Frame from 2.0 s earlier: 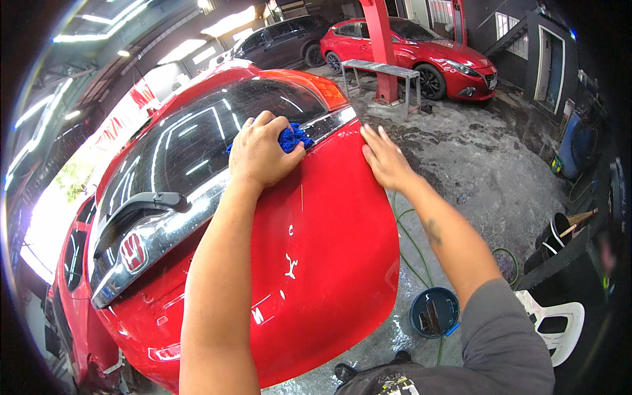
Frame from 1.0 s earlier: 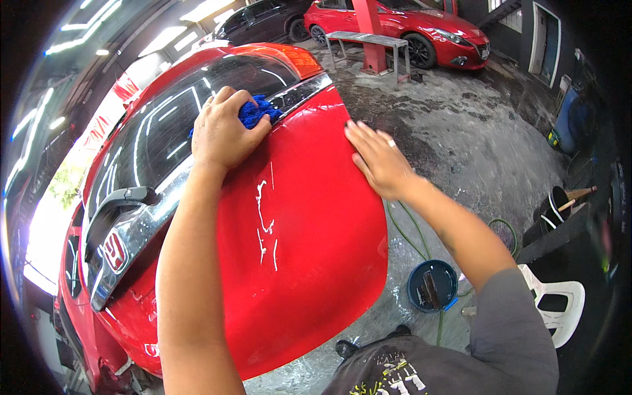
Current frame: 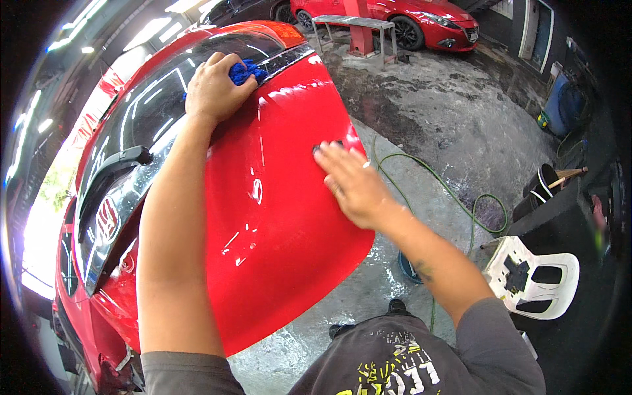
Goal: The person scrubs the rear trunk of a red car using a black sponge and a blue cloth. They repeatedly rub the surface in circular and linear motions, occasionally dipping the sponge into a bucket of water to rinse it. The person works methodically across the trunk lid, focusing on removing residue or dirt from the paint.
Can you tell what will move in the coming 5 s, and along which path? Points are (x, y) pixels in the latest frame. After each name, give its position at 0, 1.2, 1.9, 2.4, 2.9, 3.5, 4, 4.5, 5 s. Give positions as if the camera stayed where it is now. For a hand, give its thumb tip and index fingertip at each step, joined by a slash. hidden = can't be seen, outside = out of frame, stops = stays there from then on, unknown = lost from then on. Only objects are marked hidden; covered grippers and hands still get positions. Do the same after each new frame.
blue cloth: (244, 72) (255, 68) (256, 68) (255, 70) (254, 69) (251, 72) (256, 67) (245, 76) (248, 73)
black sponge pad: (327, 151) (285, 169) (287, 162) (276, 131) (289, 97) (284, 102) (296, 96) (307, 90) (316, 106)
left hand: (250, 77)/(239, 65) (265, 78)/(254, 56) (260, 77)/(252, 60) (259, 80)/(249, 62) (258, 76)/(248, 61) (255, 81)/(245, 68) (260, 73)/(249, 62) (249, 83)/(240, 73) (252, 80)/(243, 70)
right hand: (327, 186)/(322, 156) (278, 207)/(280, 169) (278, 202)/(278, 165) (265, 168)/(269, 134) (275, 121)/(283, 95) (259, 127)/(269, 96) (304, 75)/(317, 60) (278, 107)/(289, 83) (307, 72)/(317, 57)

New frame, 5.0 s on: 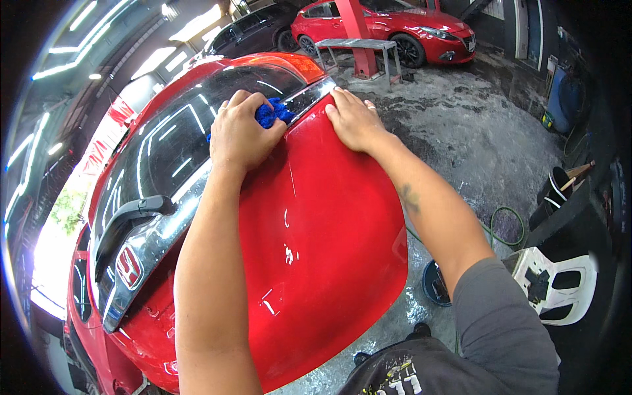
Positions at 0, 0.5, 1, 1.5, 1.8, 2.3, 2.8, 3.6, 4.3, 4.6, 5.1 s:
blue cloth: (271, 114) (266, 117) (264, 115) (269, 109) (272, 110) (274, 109) (273, 109) (277, 105) (275, 105) (281, 101) (269, 110)
black sponge pad: (343, 146) (355, 165) (367, 185) (350, 252) (356, 247) (373, 230) (362, 239) (315, 205) (334, 276) (362, 196) (360, 186)
left hand: (276, 121)/(264, 110) (271, 125)/(259, 113) (269, 122)/(257, 109) (275, 118)/(263, 103) (279, 120)/(266, 99) (279, 116)/(267, 99) (281, 118)/(267, 101) (285, 118)/(271, 93) (280, 113)/(267, 95) (282, 112)/(269, 94) (275, 118)/(261, 102)
right hand: (329, 108)/(337, 90) (349, 139)/(344, 115) (340, 223)/(344, 186) (323, 295)/(328, 257) (318, 283)/(330, 248) (364, 262)/(364, 228) (356, 284)/(353, 246) (300, 241)/(306, 200) (325, 289)/(327, 253) (344, 230)/(352, 197) (361, 210)/(364, 174)

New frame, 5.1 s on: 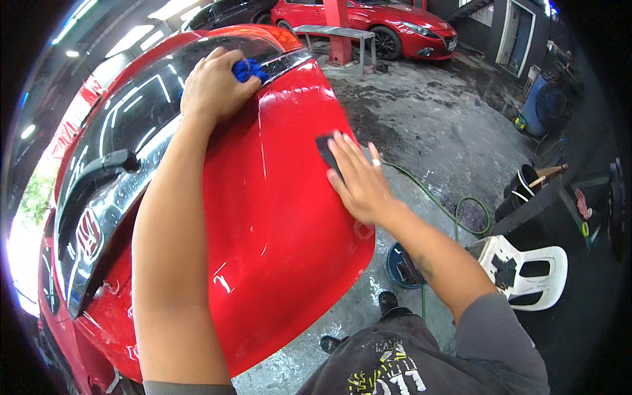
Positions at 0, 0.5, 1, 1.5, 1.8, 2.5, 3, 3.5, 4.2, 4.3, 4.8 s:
blue cloth: (247, 70) (247, 81) (297, 114) (267, 219) (236, 259) (142, 329) (136, 326) (136, 328) stops
black sponge pad: (330, 151) (320, 106) (406, 143) (413, 155) (393, 149) (285, 242) (176, 338) (200, 322) (203, 346) (240, 316) (303, 232)
left hand: (251, 77)/(240, 63) (258, 86)/(246, 74) (344, 115)/(340, 109) (283, 217)/(265, 215) (248, 254)/(235, 259) (147, 325)/(142, 330) (138, 325)/(134, 328) (138, 325)/(134, 329) (137, 327)/(131, 330) stops
right hand: (330, 175)/(335, 139) (324, 131)/(325, 106) (413, 146)/(409, 141) (415, 161)/(414, 151) (394, 147)/(387, 131) (293, 242)/(259, 235) (185, 333)/(166, 318) (205, 323)/(191, 305) (219, 339)/(191, 330) (245, 309)/(219, 299) (312, 231)/(274, 223)

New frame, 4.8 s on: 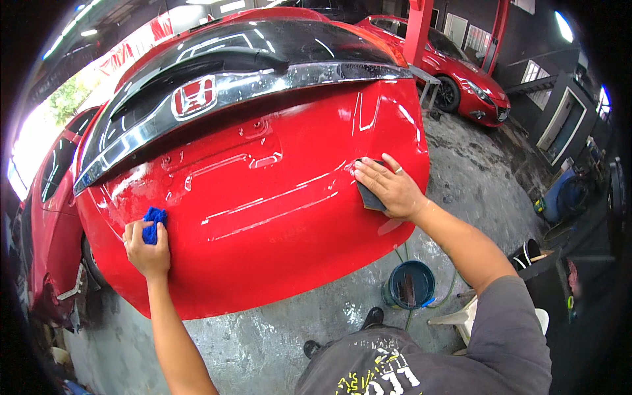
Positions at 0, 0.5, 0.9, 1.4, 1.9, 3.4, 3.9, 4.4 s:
black sponge pad: (372, 190) (371, 155) (384, 111) (347, 225) (371, 173) (370, 105) (374, 118) (368, 120)
right hand: (377, 193)/(356, 172) (377, 160)/(364, 134) (389, 119)/(373, 95) (355, 222)/(341, 198) (373, 185)/(362, 156) (370, 112)/(371, 90) (372, 133)/(369, 110) (365, 130)/(353, 106)

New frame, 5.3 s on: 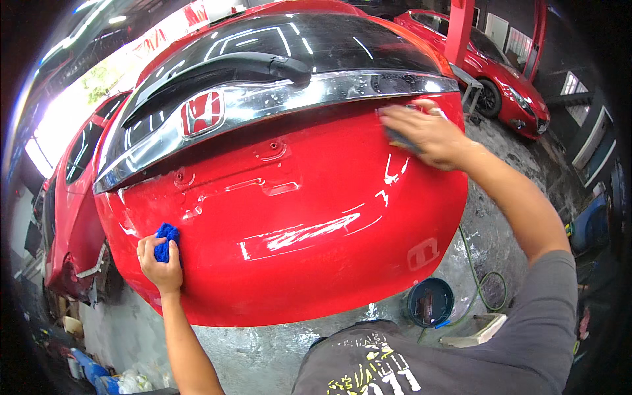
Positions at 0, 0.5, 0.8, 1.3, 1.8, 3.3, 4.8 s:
blue cloth: (164, 242) (166, 241) (166, 239) (296, 207) (150, 222) (148, 226) (125, 227)
black sponge pad: (400, 134) (376, 178) (326, 178) (351, 185) (261, 233) (309, 251) (275, 214)
left hand: (169, 242)/(162, 241) (170, 240)/(162, 240) (170, 238)/(163, 238) (324, 218)/(312, 213) (151, 222)/(144, 224) (153, 224)/(145, 225) (128, 229)/(121, 230)
right hand: (403, 145)/(382, 120) (383, 182)/(350, 158) (335, 195)/(315, 164) (365, 195)/(341, 168) (275, 241)/(264, 217) (298, 256)/(298, 232) (271, 230)/(251, 200)

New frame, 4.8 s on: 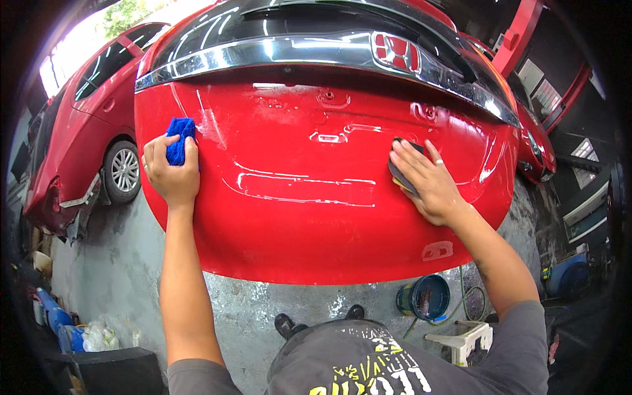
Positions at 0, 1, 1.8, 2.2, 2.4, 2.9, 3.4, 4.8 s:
blue cloth: (179, 140) (181, 142) (183, 141) (183, 140) (182, 141) (183, 141) (195, 119) (150, 137)
black sponge pad: (405, 169) (311, 179) (295, 158) (288, 132) (295, 178) (336, 197) (410, 198) (394, 202)
left hand: (184, 143)/(172, 143) (189, 140)/(177, 140) (192, 141)/(179, 140) (192, 141)/(180, 139) (193, 141)/(180, 140) (193, 142)/(181, 139) (211, 120)/(207, 105) (166, 134)/(153, 134)
right hand: (392, 183)/(383, 150) (326, 191)/(296, 159) (293, 170)/(290, 132) (285, 150)/(292, 113) (289, 182)/(293, 144) (327, 220)/(314, 176) (414, 202)/(412, 189) (404, 219)/(381, 190)

